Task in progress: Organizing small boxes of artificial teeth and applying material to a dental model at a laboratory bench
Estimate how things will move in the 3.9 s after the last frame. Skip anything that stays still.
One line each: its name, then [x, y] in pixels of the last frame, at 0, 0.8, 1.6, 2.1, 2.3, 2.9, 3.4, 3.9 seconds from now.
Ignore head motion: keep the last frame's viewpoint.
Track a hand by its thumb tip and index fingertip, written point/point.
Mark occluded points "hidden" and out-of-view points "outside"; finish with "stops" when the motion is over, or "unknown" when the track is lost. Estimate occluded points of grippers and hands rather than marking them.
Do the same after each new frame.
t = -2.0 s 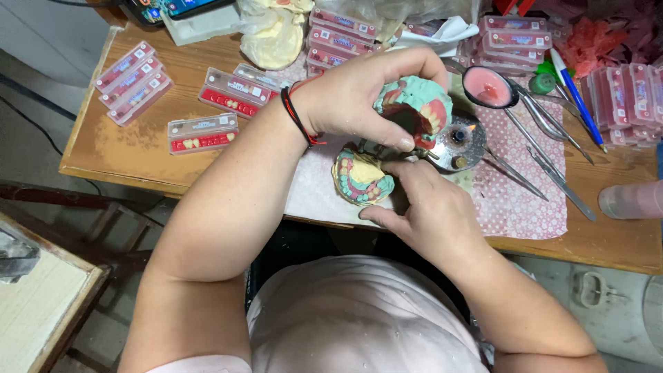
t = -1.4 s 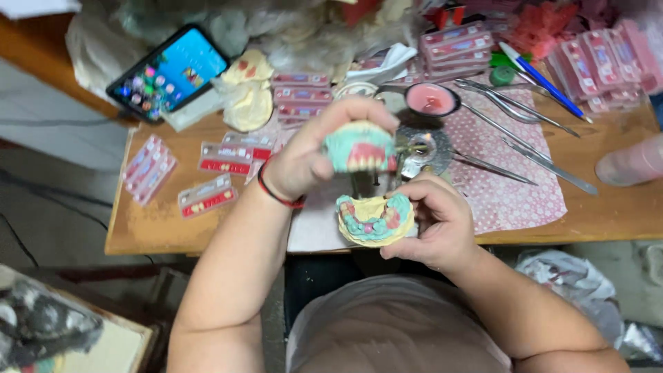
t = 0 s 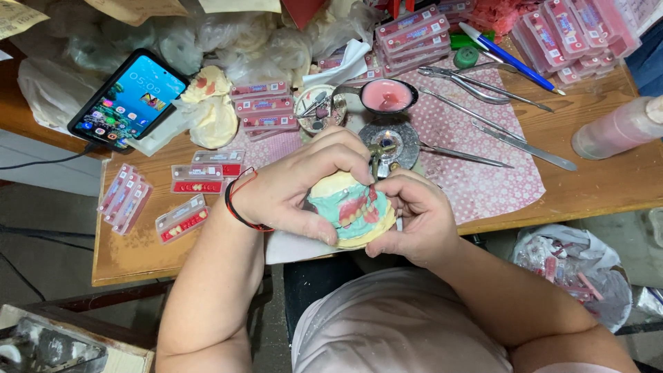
dental models on hinged metal articulator: [354, 205] [321, 200] [303, 189] [305, 183] [307, 185] [314, 220] [316, 226] [330, 230]
slim metal wax spatula: [466, 156] [466, 156] [466, 156] [467, 158] [483, 139] [460, 152] [413, 197] [408, 204]
left hand: [334, 241]/[367, 184] [278, 207]/[327, 154] [282, 129]/[316, 114] [320, 172]/[284, 118] [323, 164]/[285, 120] [322, 178]/[305, 142] [335, 193]/[326, 151] [346, 191]/[342, 153]
right hand: [367, 252]/[371, 196] [351, 254]/[348, 203] [351, 245]/[348, 192] [483, 164]/[479, 169] [483, 158]/[468, 147] [457, 148]/[443, 145] [418, 193]/[395, 192] [397, 201]/[376, 202]

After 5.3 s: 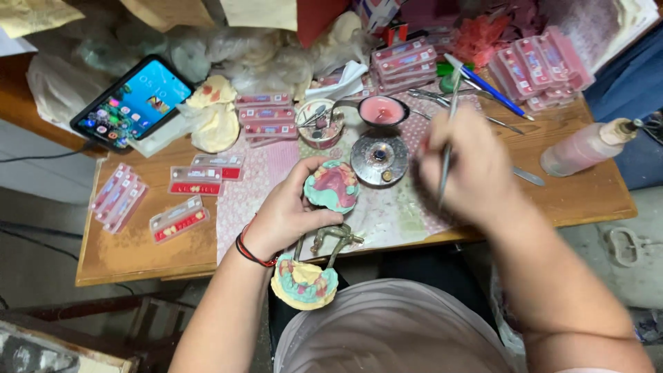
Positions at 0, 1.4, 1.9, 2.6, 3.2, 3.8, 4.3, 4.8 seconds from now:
dental models on hinged metal articulator: [319, 235] [312, 225] [314, 228] [311, 219] [312, 221] [311, 228] [312, 230] [300, 217]
slim metal wax spatula: [449, 145] [433, 165] [451, 168] stops
plastic alcohol torch bottle with pink liquid: [587, 148] [587, 148] [593, 143] [382, 197] [382, 197] [387, 195] [381, 199] [576, 143]
left hand: [342, 217]/[327, 161] [329, 202]/[313, 152] [336, 209]/[317, 162] [329, 191]/[299, 139] [330, 197]/[305, 145] [330, 204]/[310, 150] [329, 203]/[309, 152] [312, 193]/[290, 148]
right hand: [427, 144]/[435, 150] [429, 169]/[424, 160] [548, 152]/[592, 141] [356, 226]/[377, 173] [354, 221]/[369, 176] [358, 220]/[374, 179] [368, 223]/[389, 180] [563, 153]/[596, 126]

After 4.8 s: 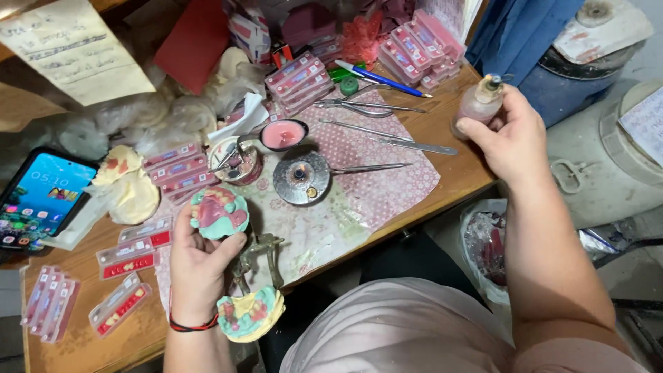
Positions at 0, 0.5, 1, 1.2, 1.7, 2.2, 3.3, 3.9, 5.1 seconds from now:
flat metal scalpel knife: [420, 146] [413, 144] [407, 143] [429, 144] [307, 217] [297, 220] [292, 214] [289, 224] [289, 223]
left hand: [243, 237]/[208, 199] [251, 238]/[225, 195] [246, 220]/[243, 208] [246, 219]/[243, 207] [243, 216]/[241, 209] [243, 220]/[241, 215] [244, 223]/[241, 217] [240, 225]/[238, 221] [244, 222]/[241, 210]
right hand: [460, 124]/[477, 93] [421, 153]/[418, 145] [430, 154]/[428, 150] [439, 154]/[430, 136] [311, 224]/[307, 212] [304, 227]/[299, 218] stops

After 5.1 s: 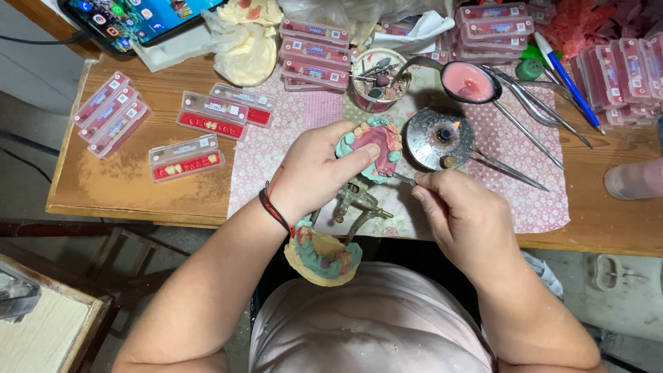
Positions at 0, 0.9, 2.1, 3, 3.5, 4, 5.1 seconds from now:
dental models on hinged metal articulator: [350, 200] [354, 200] [335, 156] [321, 117] [326, 114] [322, 116] [316, 138]
flat metal scalpel knife: [410, 181] [413, 173] [488, 165] [543, 164] stops
left hand: [374, 153]/[372, 140] [368, 154]/[358, 151] [351, 106]/[346, 72] [323, 77]/[310, 40] [329, 81]/[315, 39] [317, 83]/[301, 46] [326, 125]/[305, 55]
right hand: [420, 189]/[422, 184] [420, 184]/[424, 182] [448, 213]/[424, 175] [468, 199]/[458, 194] [384, 255]/[409, 191] [586, 266]/outside [344, 256]/[364, 159]

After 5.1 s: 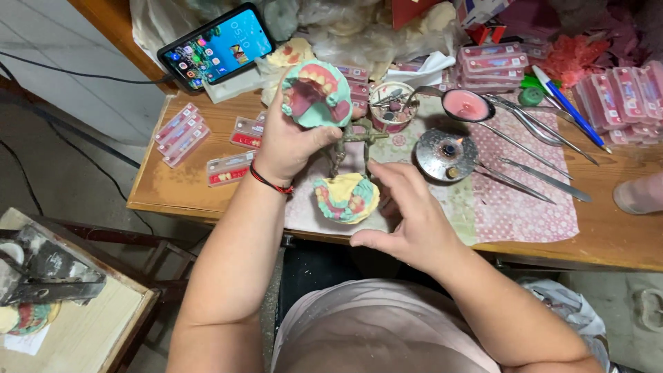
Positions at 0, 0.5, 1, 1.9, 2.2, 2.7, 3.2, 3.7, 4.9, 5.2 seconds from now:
dental models on hinged metal articulator: [334, 145] [355, 154] [358, 149] [360, 149] [359, 150] [359, 150] [357, 147] [377, 169] [382, 188] [379, 190]
left hand: [340, 134]/[327, 84] [372, 155]/[362, 94] [376, 148]/[362, 90] [380, 149]/[363, 90] [380, 150]/[363, 91] [375, 150]/[363, 91] [365, 146]/[343, 78] [349, 141]/[372, 114] [365, 207]/[375, 156] [379, 234]/[376, 157]
right hand: [355, 245]/[372, 164] [351, 219]/[367, 182] [357, 206]/[349, 196] [356, 207]/[353, 204] [357, 208]/[355, 206] [363, 208]/[353, 203] [361, 232]/[373, 176] [374, 228]/[391, 183] [381, 231]/[394, 185] [389, 232]/[390, 180]

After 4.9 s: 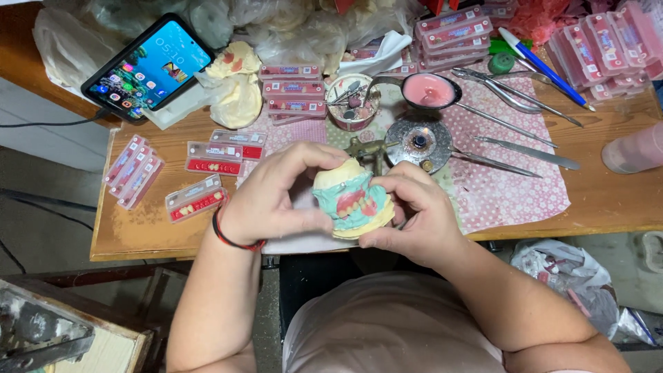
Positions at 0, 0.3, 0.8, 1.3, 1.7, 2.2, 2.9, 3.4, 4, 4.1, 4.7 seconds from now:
dental models on hinged metal articulator: [352, 197] [349, 201] [236, 184] [270, 187] [330, 180] stops
slim metal wax spatula: [497, 164] [497, 164] [491, 161] [535, 142] [495, 145] [496, 145] [509, 114] [494, 117] [493, 119] [490, 118] [481, 138]
left hand: [334, 226]/[336, 166] [357, 250]/[337, 168] [276, 228]/[192, 164] [309, 226]/[232, 168] [361, 215]/[298, 158] [364, 211]/[306, 163] [364, 209]/[308, 154] stops
right hand: [360, 242]/[368, 188] [367, 245]/[361, 185] [487, 163]/[508, 160] [513, 168]/[513, 156] [497, 139]/[477, 134] [505, 137]/[488, 139] [525, 111]/[510, 107] [505, 115]/[490, 111] [508, 114]/[490, 111] [507, 115]/[488, 112] [508, 129]/[489, 131]

